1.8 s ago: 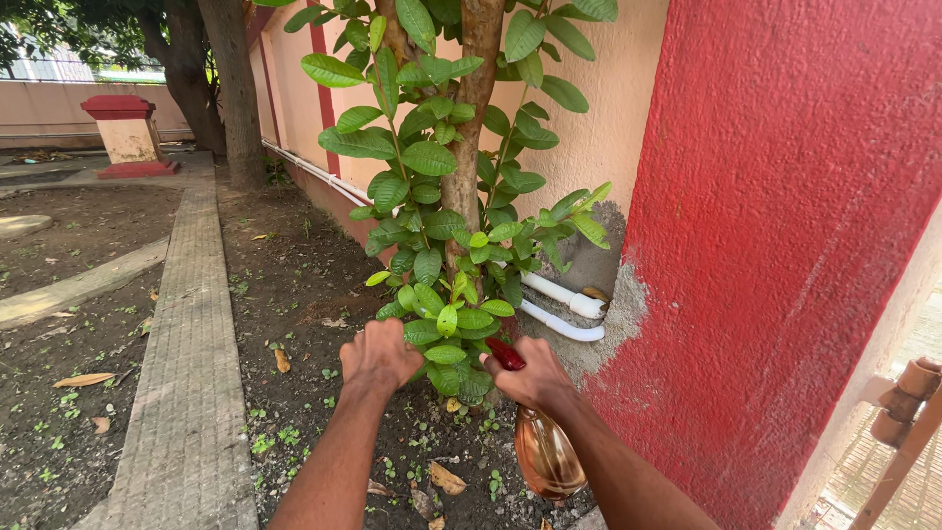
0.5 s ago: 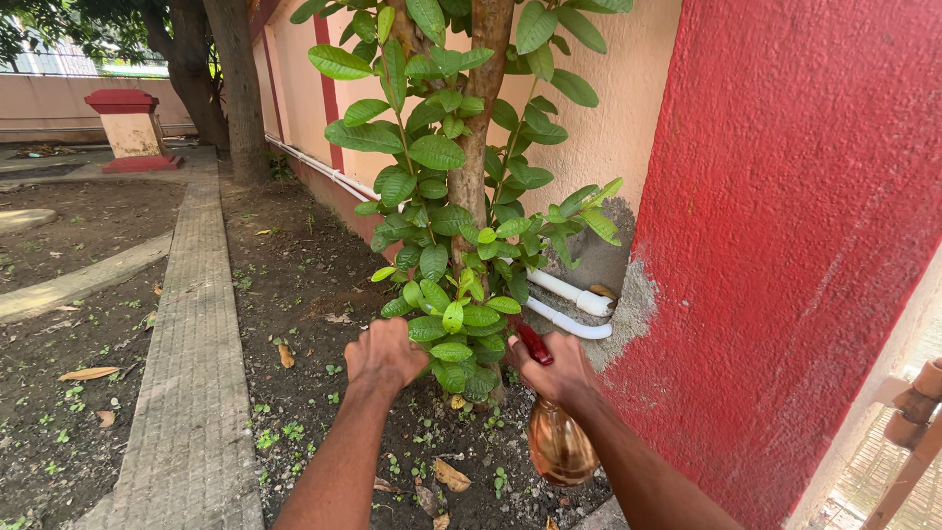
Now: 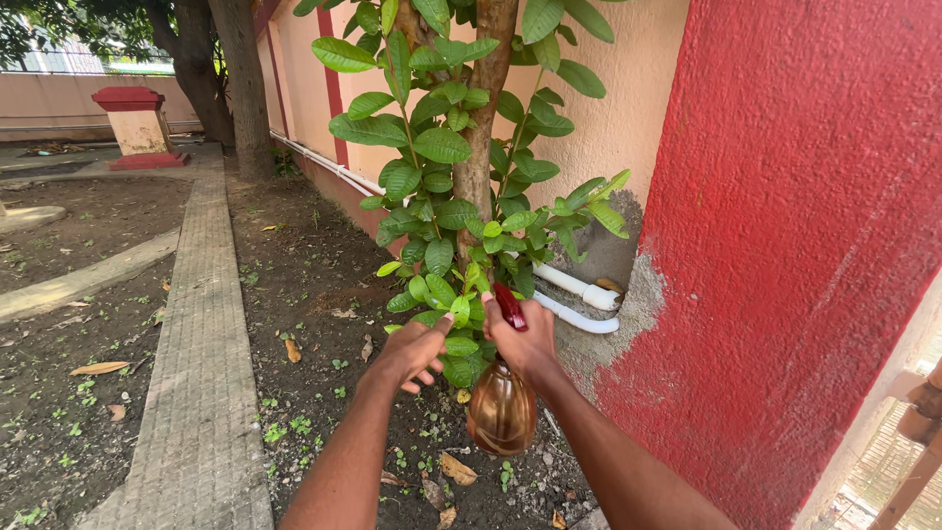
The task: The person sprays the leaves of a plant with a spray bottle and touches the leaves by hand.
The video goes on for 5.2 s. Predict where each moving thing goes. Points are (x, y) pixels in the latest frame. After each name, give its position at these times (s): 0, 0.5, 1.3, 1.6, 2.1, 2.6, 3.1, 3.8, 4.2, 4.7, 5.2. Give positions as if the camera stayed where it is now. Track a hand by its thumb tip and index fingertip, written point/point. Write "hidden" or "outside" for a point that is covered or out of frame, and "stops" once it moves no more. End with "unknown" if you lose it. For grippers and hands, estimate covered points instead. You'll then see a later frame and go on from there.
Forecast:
amber spray bottle with red nozzle: (502, 389) (484, 368) (576, 411) (586, 418) (527, 412) (516, 426) (534, 384) (610, 183) (689, 181) (687, 186) (670, 196)
left hand: (447, 316)/(442, 349) (463, 319)/(476, 358) (443, 314)/(443, 339) (441, 325)/(435, 342) (438, 333)/(425, 347) (419, 345)/(404, 361) (399, 324)/(395, 328) (372, 139)/(368, 153) (414, 123)/(413, 138) (491, 100)/(486, 123) (468, 129)/(464, 146)
right hand: (488, 299)/(486, 325) (466, 273)/(483, 290) (557, 376)/(554, 361) (566, 385)/(562, 372) (503, 382)/(500, 369) (492, 395)/(492, 384) (508, 346)/(503, 324) (563, 142)/(557, 132) (636, 147)/(627, 144) (635, 153)/(621, 148) (626, 167)/(618, 156)

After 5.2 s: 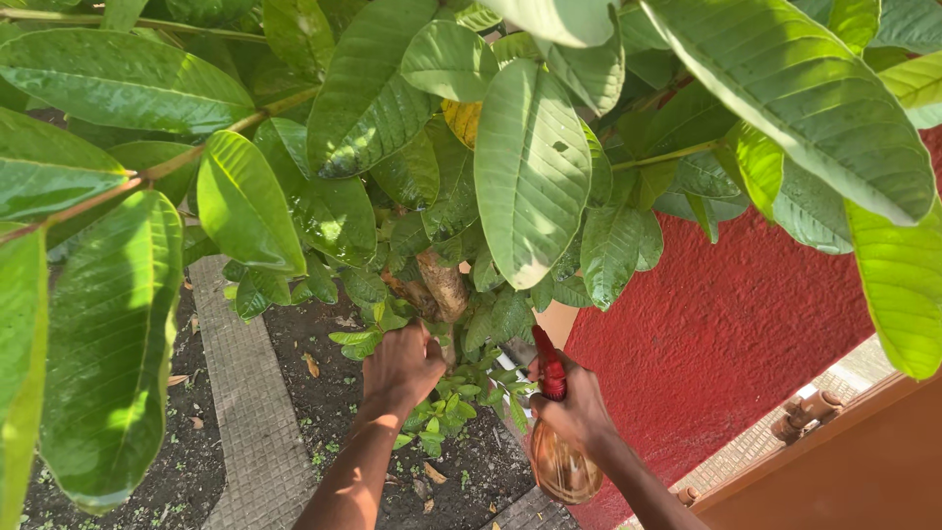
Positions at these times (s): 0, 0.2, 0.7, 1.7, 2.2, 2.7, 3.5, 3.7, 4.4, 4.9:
amber spray bottle with red nozzle: (561, 437) (575, 438) (547, 470) (547, 461) (571, 430) (505, 459) (502, 428) (520, 434) (572, 461) (596, 439)
left hand: (429, 349)/(427, 350) (432, 350)/(428, 351) (391, 360)/(386, 362) (329, 371)/(329, 369) (404, 330)/(400, 327) (350, 340)/(341, 335) (369, 331)/(353, 314) (384, 332)/(370, 326) (389, 381)/(391, 378) (439, 373)/(433, 364)
right hand: (539, 401)/(538, 376) (552, 392)/(553, 378) (516, 435)/(513, 414) (520, 430)/(518, 410) (530, 379)/(542, 369) (470, 411)/(459, 387) (476, 397)/(463, 362) (494, 401)/(485, 379) (542, 420)/(541, 398) (578, 402)/(578, 380)

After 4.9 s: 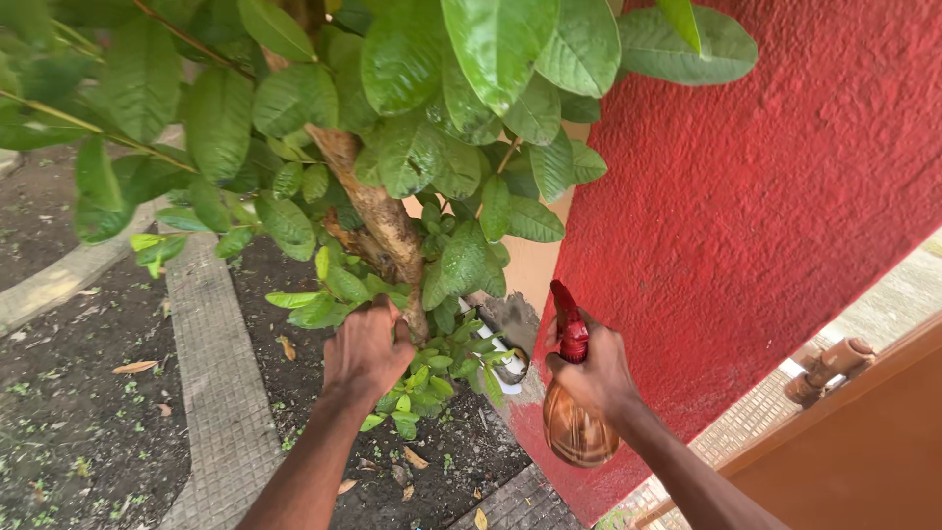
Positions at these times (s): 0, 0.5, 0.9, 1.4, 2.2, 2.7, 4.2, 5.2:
amber spray bottle with red nozzle: (577, 397) (581, 409) (542, 434) (531, 420) (566, 464) (540, 442) (567, 445) (505, 464)
left hand: (398, 330)/(393, 322) (404, 339)/(399, 332) (382, 349)/(375, 342) (366, 359)/(360, 351) (376, 374)/(370, 370) (354, 382)/(350, 369) (352, 389)/(348, 375) (314, 405)/(314, 393)
right hand: (554, 357)/(555, 334) (561, 375)/(558, 346) (514, 398)/(518, 378) (510, 381)/(515, 362) (535, 426)/(539, 403) (514, 405)/(512, 385) (543, 408)/(547, 391) (475, 440)/(467, 425)

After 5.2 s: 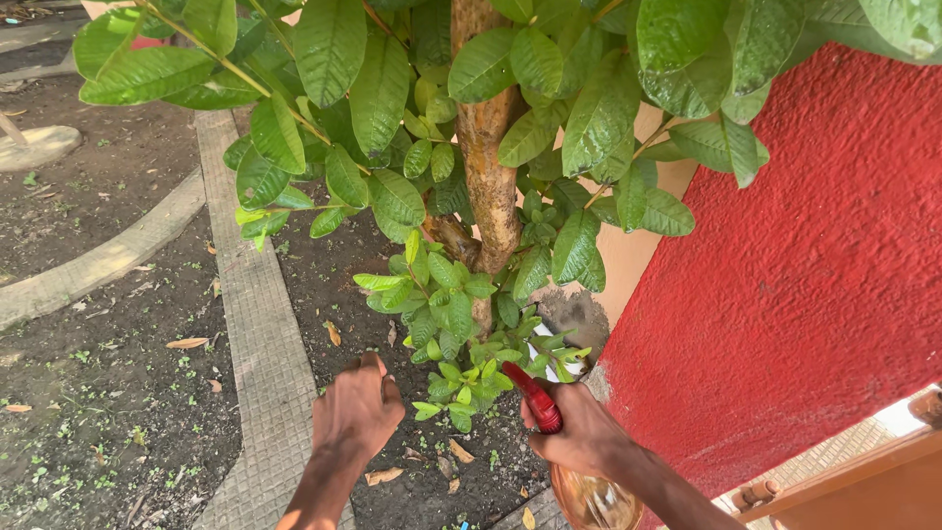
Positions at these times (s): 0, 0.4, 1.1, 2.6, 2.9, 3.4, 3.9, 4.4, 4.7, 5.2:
amber spray bottle with red nozzle: (580, 471) (625, 491) (656, 517) outside outside outside outside (634, 524) (627, 519) (612, 499)
left hand: (378, 391)/(376, 378) (390, 403)/(388, 391) (413, 423)/(409, 414) (416, 434)/(414, 423) (416, 435)/(414, 423) (411, 438)/(412, 431) (411, 437)/(408, 429) (407, 435)/(404, 426) (407, 437)/(404, 428) (403, 448)/(398, 437)
right hand: (547, 442)/(538, 426) (592, 456)/(595, 440) (620, 482)/(628, 462) (594, 488)/(595, 481) (618, 490)/(623, 477) (601, 504)/(599, 489) (597, 492)/(585, 465) (600, 486)/(598, 465) (594, 484)/(593, 466) (585, 455)/(575, 433)

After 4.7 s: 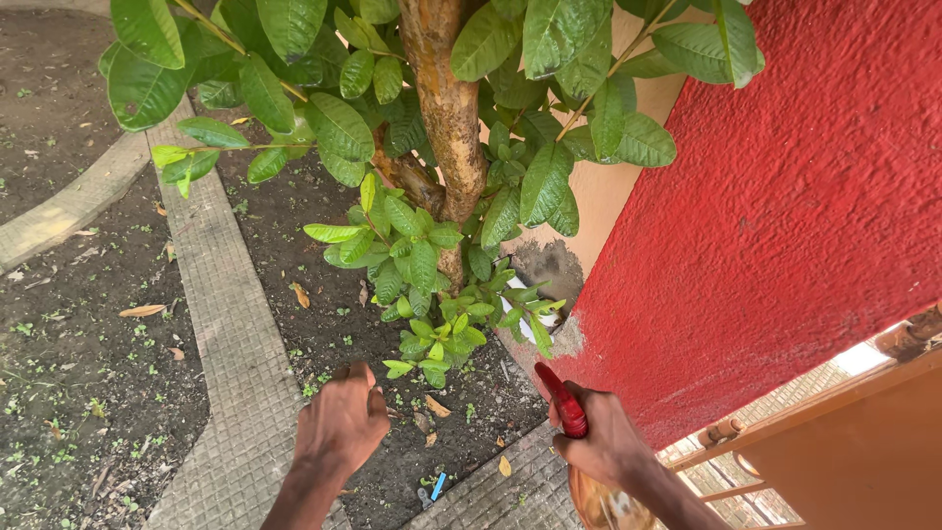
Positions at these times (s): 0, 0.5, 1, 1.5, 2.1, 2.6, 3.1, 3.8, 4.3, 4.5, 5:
amber spray bottle with red nozzle: (598, 474) (583, 456) (598, 447) (623, 321) (786, 117) outside hidden hidden hidden hidden hidden
left hand: (369, 401)/(366, 391) (365, 411)/(360, 400) (346, 397)/(342, 388) (324, 254)/(320, 241) (321, 44)/(334, 40) outside unknown
right hand: (565, 441)/(565, 423) (556, 412)/(547, 391) (574, 396)/(568, 377) (602, 293)/(589, 272) (692, 9)/outside outside unknown

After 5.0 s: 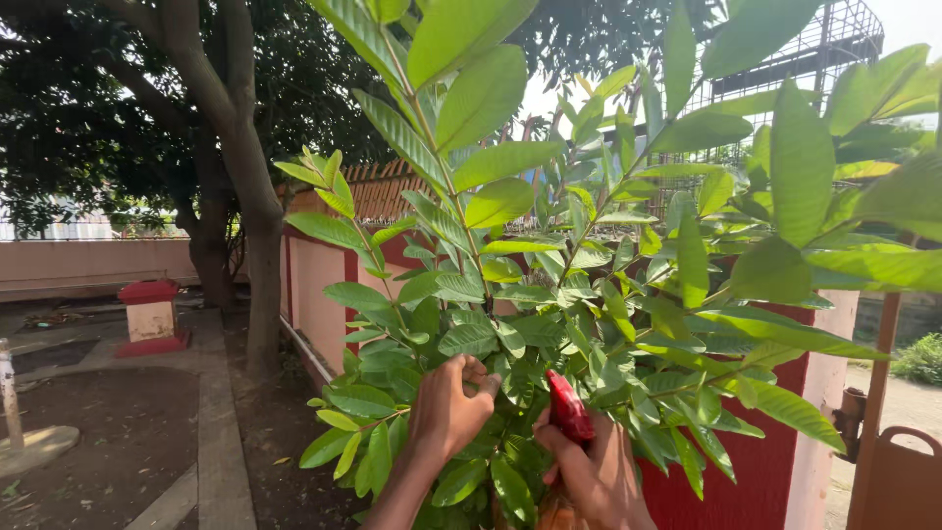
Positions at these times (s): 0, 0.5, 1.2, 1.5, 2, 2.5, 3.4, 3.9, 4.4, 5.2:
amber spray bottle with red nozzle: (568, 478) (584, 527) outside outside outside outside outside outside outside outside
left hand: (498, 377)/(481, 373) (528, 403)/(502, 386) (503, 456)/(471, 441) (515, 501)/(498, 489) (495, 507)/(481, 483) (495, 505)/(488, 499) (509, 490)/(498, 484) (517, 485)/(506, 478) (518, 489)/(503, 477) (513, 500)/(503, 490)
right hand: (542, 425)/(547, 416) (557, 437)/(562, 438) (570, 506)/(570, 501) (543, 508)/(543, 505) (531, 479)/(537, 482) (544, 478)/(552, 474) (559, 483)/(565, 492) (571, 479)/(576, 483) (571, 486)/(578, 489) (560, 505)/(569, 522)

